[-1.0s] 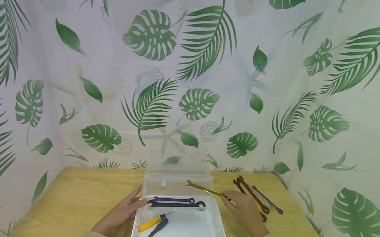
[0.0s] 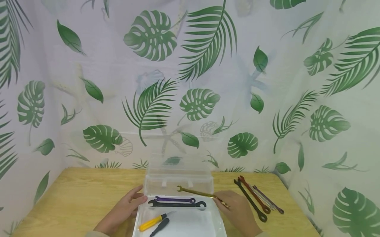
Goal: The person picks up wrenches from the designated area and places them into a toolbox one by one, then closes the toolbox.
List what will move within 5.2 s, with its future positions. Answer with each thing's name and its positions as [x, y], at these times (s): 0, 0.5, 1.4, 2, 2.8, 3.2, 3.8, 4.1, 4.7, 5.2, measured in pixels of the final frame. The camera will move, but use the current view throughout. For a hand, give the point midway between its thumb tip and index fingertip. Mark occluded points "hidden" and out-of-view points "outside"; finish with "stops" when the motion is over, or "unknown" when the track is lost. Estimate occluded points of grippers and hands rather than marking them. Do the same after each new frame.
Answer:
gold wrench: [199, 193] [187, 190] [179, 192] [178, 193] stops
right hand: [218, 191] [207, 186] [199, 187] [198, 189] [201, 187] [210, 185] [217, 189] [219, 188] [219, 189] [224, 187]

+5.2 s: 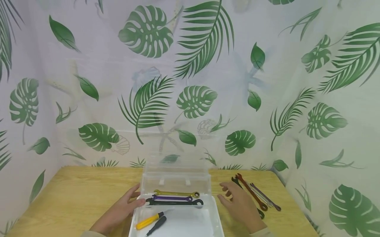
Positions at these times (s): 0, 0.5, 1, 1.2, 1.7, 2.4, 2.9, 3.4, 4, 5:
black ratchet wrench: [243, 192] [243, 192] [243, 192] [243, 192] [243, 192] [243, 192] [243, 192] [243, 192] [251, 205] [244, 196]
right hand: [222, 185] [227, 186] [251, 196] [261, 205] [260, 205] [259, 204] [259, 205] [258, 206] [256, 206] [249, 195]

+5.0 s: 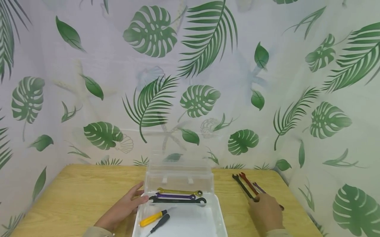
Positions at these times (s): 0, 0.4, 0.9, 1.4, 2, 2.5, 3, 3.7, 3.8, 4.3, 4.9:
black ratchet wrench: [248, 194] [244, 193] [241, 194] [241, 193] [240, 191] [238, 180] [230, 172] [209, 181] [206, 182] [194, 185] [186, 185]
right hand: [252, 194] [249, 195] [247, 197] [248, 199] [248, 196] [248, 184] [243, 177] [227, 182] [225, 183] [216, 182] [207, 181]

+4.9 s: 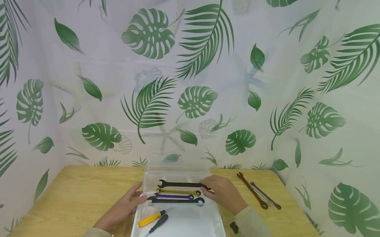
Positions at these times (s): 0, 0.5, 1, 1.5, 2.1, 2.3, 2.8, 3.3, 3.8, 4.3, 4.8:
red wrench: [252, 190] [252, 190] [252, 190] [252, 190] [252, 190] [252, 190] [252, 190] [252, 190] [252, 190] [267, 200] [261, 193]
right hand: [205, 181] [202, 180] [200, 181] [204, 176] [221, 186] [226, 186] [252, 188] [258, 197] [259, 197] [263, 198] [258, 191]

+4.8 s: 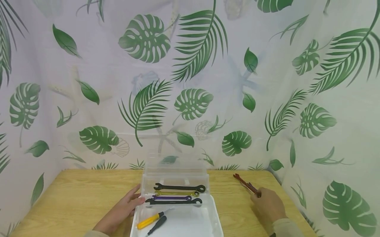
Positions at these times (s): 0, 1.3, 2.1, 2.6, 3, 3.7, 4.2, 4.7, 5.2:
red wrench: [249, 188] [233, 189] [227, 191] [228, 190] [229, 183] [221, 171] [208, 182] [198, 190] [188, 189]
right hand: [255, 191] [242, 191] [237, 194] [238, 193] [239, 185] [234, 175] [224, 181] [215, 186] [207, 185]

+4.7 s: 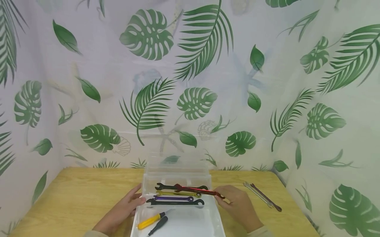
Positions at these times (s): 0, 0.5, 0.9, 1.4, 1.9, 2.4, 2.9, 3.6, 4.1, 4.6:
red wrench: [200, 191] [190, 190] [184, 191] [178, 192] stops
right hand: [217, 187] [210, 186] [204, 186] [198, 188] [198, 188] [202, 187] [210, 186] [246, 188] [266, 197] [268, 200]

